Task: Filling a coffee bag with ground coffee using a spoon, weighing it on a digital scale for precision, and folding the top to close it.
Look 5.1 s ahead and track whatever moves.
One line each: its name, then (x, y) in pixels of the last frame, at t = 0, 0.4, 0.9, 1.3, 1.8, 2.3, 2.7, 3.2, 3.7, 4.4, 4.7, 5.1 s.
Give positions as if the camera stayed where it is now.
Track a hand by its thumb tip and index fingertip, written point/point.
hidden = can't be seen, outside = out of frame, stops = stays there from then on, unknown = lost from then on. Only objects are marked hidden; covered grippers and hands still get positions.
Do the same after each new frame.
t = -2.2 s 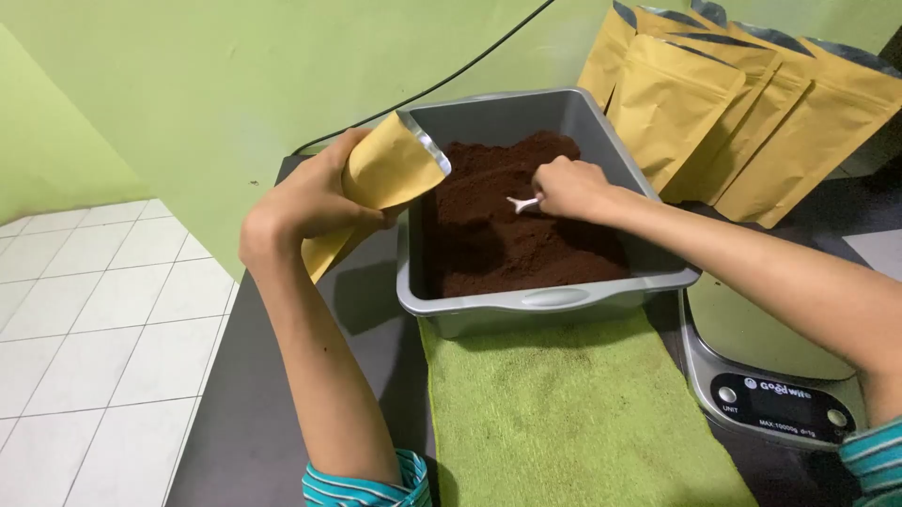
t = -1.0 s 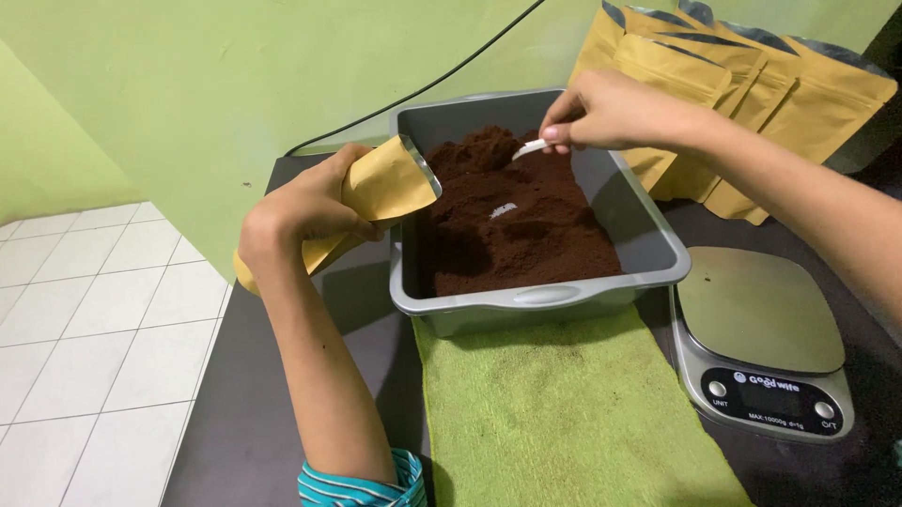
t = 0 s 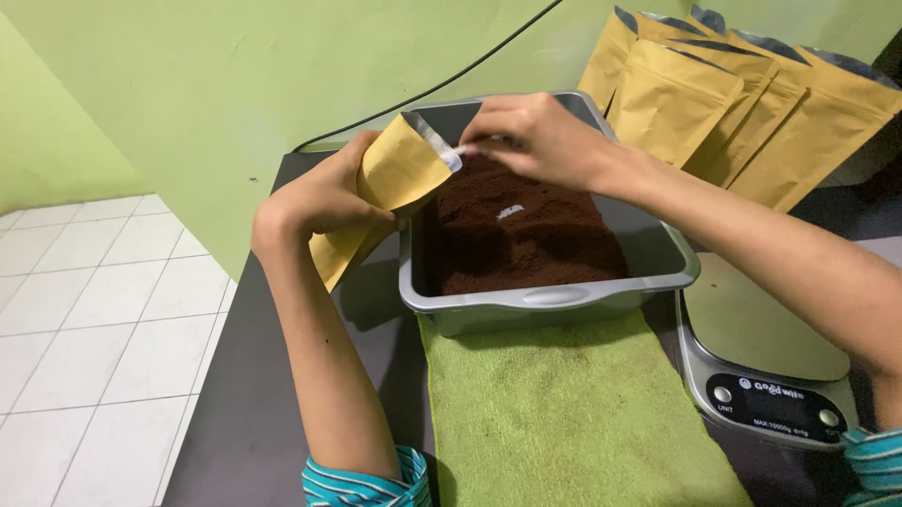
white plastic spoon: (458, 151) (552, 193) (497, 230) (523, 205) (558, 140) (457, 158) (447, 146) (539, 181) (496, 225) (555, 161) (540, 132) (555, 153)
left hand: (385, 225)/(392, 150) (395, 229)/(384, 144) (393, 235)/(391, 153) (402, 242)/(394, 158) (389, 225)/(400, 159) (381, 230)/(401, 157) (386, 225)/(391, 157) (400, 242)/(394, 153) (404, 240)/(397, 152) (387, 223)/(401, 165) stops
right hand: (471, 156)/(465, 145) (579, 192)/(584, 184) (499, 225)/(502, 232) (539, 197)/(538, 208) (580, 128)/(581, 147) (459, 150)/(469, 166) (465, 147)/(453, 141) (556, 181)/(566, 176) (497, 218)/(497, 220) (576, 156)/(569, 162) (565, 117)/(564, 136) (438, 147)/(424, 150)

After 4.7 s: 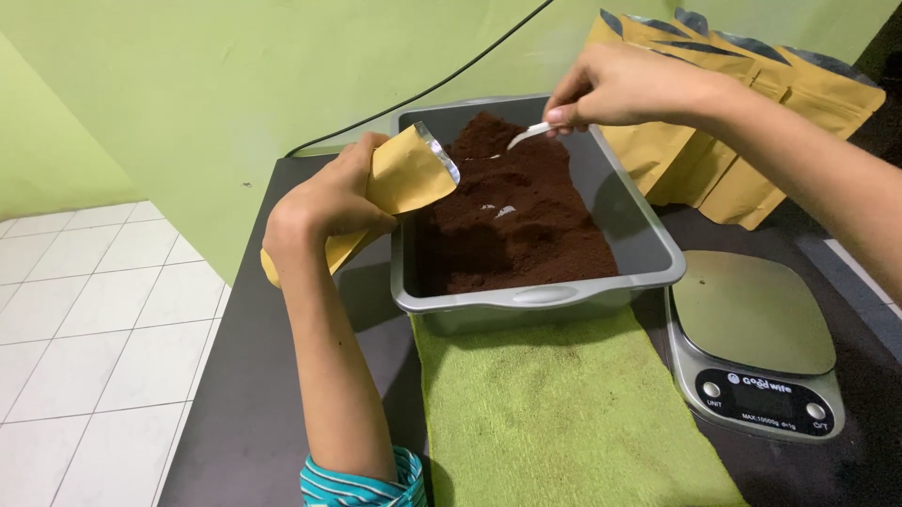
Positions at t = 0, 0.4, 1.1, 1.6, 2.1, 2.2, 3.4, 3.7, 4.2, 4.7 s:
white plastic spoon: (528, 132) (545, 153) (564, 178) (490, 239) (515, 217) (530, 205) (512, 135) (507, 116) (489, 225) (499, 237)
left hand: (378, 224)/(392, 166) (375, 229)/(384, 154) (376, 226)/(379, 168) (393, 243)/(393, 158) (396, 249)/(391, 162) (395, 252)/(390, 162) (387, 227)/(392, 158) (387, 227)/(383, 172) (403, 249)/(395, 159) (396, 251)/(394, 163)
right hand: (552, 118)/(552, 136) (428, 148)/(415, 152) (595, 167)/(596, 165) (491, 232)/(495, 237) (526, 211)/(525, 217) (542, 195)/(542, 206) (456, 166)/(429, 156) (544, 110)/(537, 111) (496, 222)/(497, 219) (502, 233)/(502, 233)

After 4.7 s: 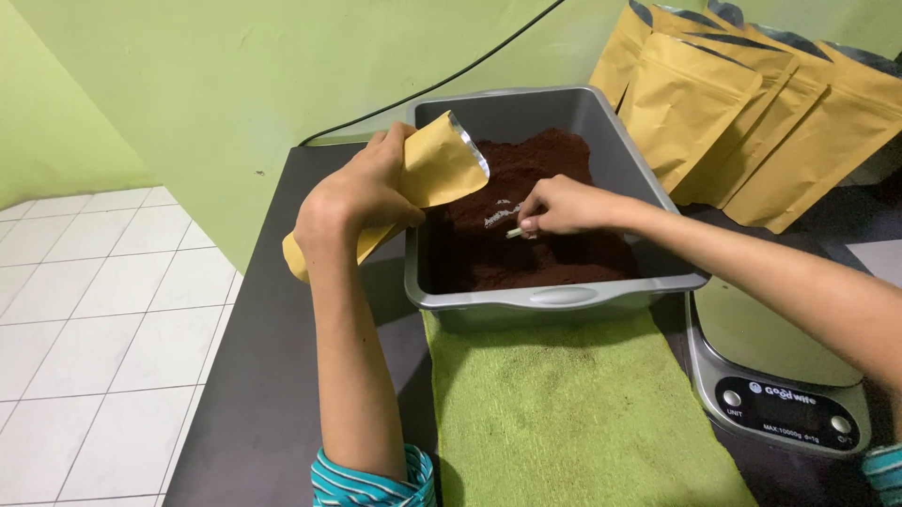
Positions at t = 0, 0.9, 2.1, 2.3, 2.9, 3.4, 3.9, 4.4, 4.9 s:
white plastic spoon: (516, 232) (548, 125) (551, 210) (510, 235) (521, 222) (581, 149) (482, 153) (469, 150) (561, 140)
left hand: (413, 244)/(413, 153) (411, 221)/(410, 165) (415, 248)/(411, 150) (416, 245)/(412, 150) (417, 247)/(412, 150) (407, 222)/(411, 167) stops
right hand: (519, 228)/(519, 229) (577, 111)/(573, 123) (581, 205)/(578, 198) (522, 229)/(515, 227) (532, 218)/(529, 218) (606, 140)/(599, 150) (492, 145)/(487, 144) (480, 165)/(458, 152) (601, 148)/(588, 136)

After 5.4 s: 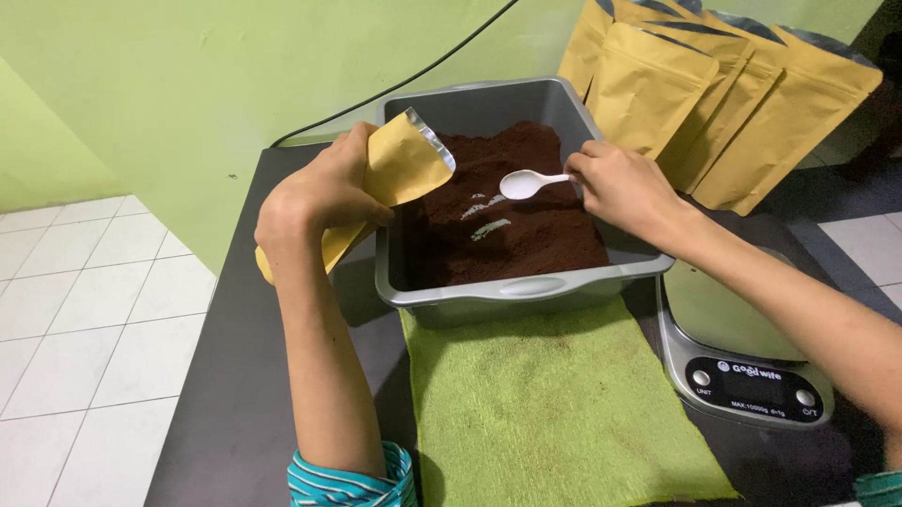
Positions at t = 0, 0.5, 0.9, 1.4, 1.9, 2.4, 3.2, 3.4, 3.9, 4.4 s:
yellow foil-lined coffee pouch: (378, 176) (376, 178) (377, 179) (377, 177) (377, 179) (375, 182) (338, 131) (393, 117) (661, 302) (686, 300)
white plastic spoon: (544, 180) (543, 188) (545, 185) (485, 231) (512, 184) (463, 136) (585, 238) (575, 248) stops
left hand: (388, 250)/(377, 153) (389, 248)/(376, 153) (388, 249)/(377, 154) (385, 248)/(378, 154) (385, 249)/(377, 156) (379, 225)/(370, 171) (360, 167)/(331, 63) (456, 129)/(396, 36) (757, 364)/(578, 194) (643, 392)/(581, 273)
right hand: (577, 178)/(572, 173) (572, 183)/(572, 183) (577, 189)/(570, 176) (499, 226)/(495, 223) (531, 181)/(528, 179) (497, 124)/(486, 122) (603, 236)/(601, 226) (625, 258)/(603, 220) (672, 384)/(708, 362) (698, 365)/(697, 364)

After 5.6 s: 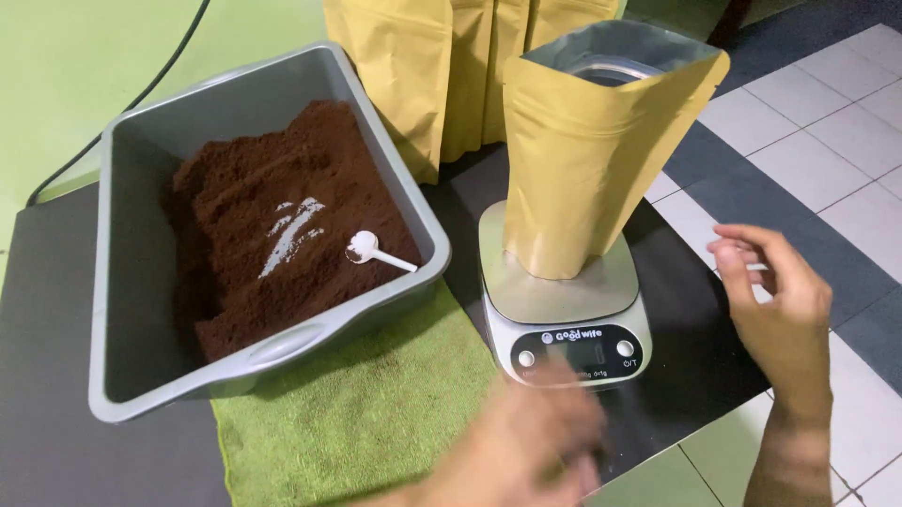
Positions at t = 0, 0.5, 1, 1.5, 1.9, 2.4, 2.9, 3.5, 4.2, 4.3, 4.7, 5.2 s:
yellow foil-lined coffee pouch: (585, 162) (585, 162) (585, 162) (585, 162) (569, 106) (49, 118) outside (114, 260) stops
white plastic spoon: (381, 255) (381, 255) (381, 255) (381, 255) (381, 255) (381, 255) (344, 218) (231, 171) hidden hidden hidden (204, 161)
right hand: (721, 246)/(715, 231) (741, 264)/(722, 253) (735, 264)/(712, 256) (729, 266)/(707, 256) (730, 268)/(712, 257) (432, 250)/(419, 224) (394, 196)/(409, 204) (273, 166)/(277, 157) (219, 197)/(220, 203) (213, 202)/(229, 202) (164, 219)/(154, 213) (229, 135)/(229, 151)

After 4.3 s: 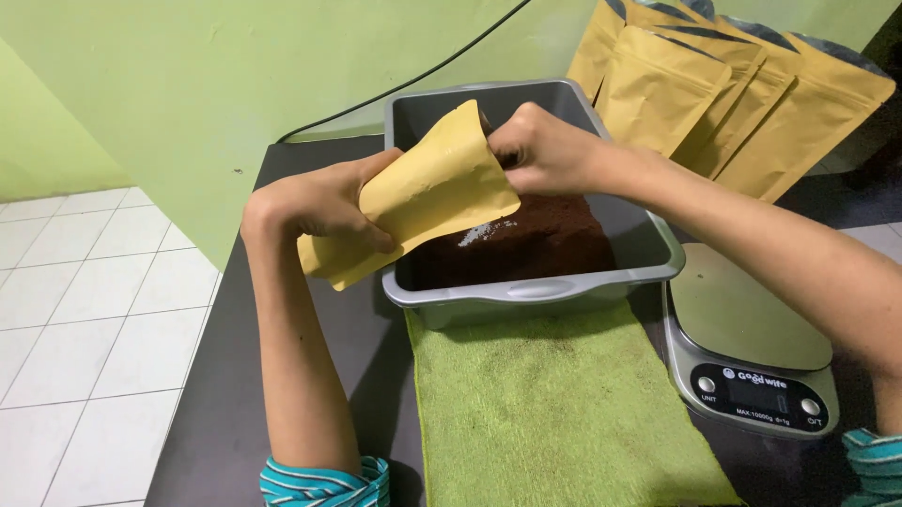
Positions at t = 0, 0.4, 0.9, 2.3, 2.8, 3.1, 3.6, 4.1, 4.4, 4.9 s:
yellow foil-lined coffee pouch: (419, 196) (422, 196) (420, 194) (424, 198) (423, 194) (396, 185) (341, 126) (708, 226) (609, 353) (611, 373)
white plastic spoon: hidden hidden (514, 143) hidden (511, 146) (539, 123) (615, 208) (664, 249) (707, 285) (707, 285)
left hand: (387, 253)/(412, 191) (390, 246)/(411, 193) (391, 245)/(416, 178) (394, 251)/(419, 177) (392, 249)/(416, 180) (382, 244)/(397, 163) (372, 211)/(368, 138) (744, 360)/(639, 215) (666, 444)/(571, 313) (631, 470)/(579, 343)
right hand: (479, 177)/(493, 180) (463, 177)/(458, 171) (541, 129)/(532, 140) (493, 164)/(489, 166) (520, 134)/(514, 147) (610, 110)/(598, 118) (677, 212)/(662, 200) (689, 392)/(699, 331) (653, 422)/(655, 382) (673, 428)/(649, 405)

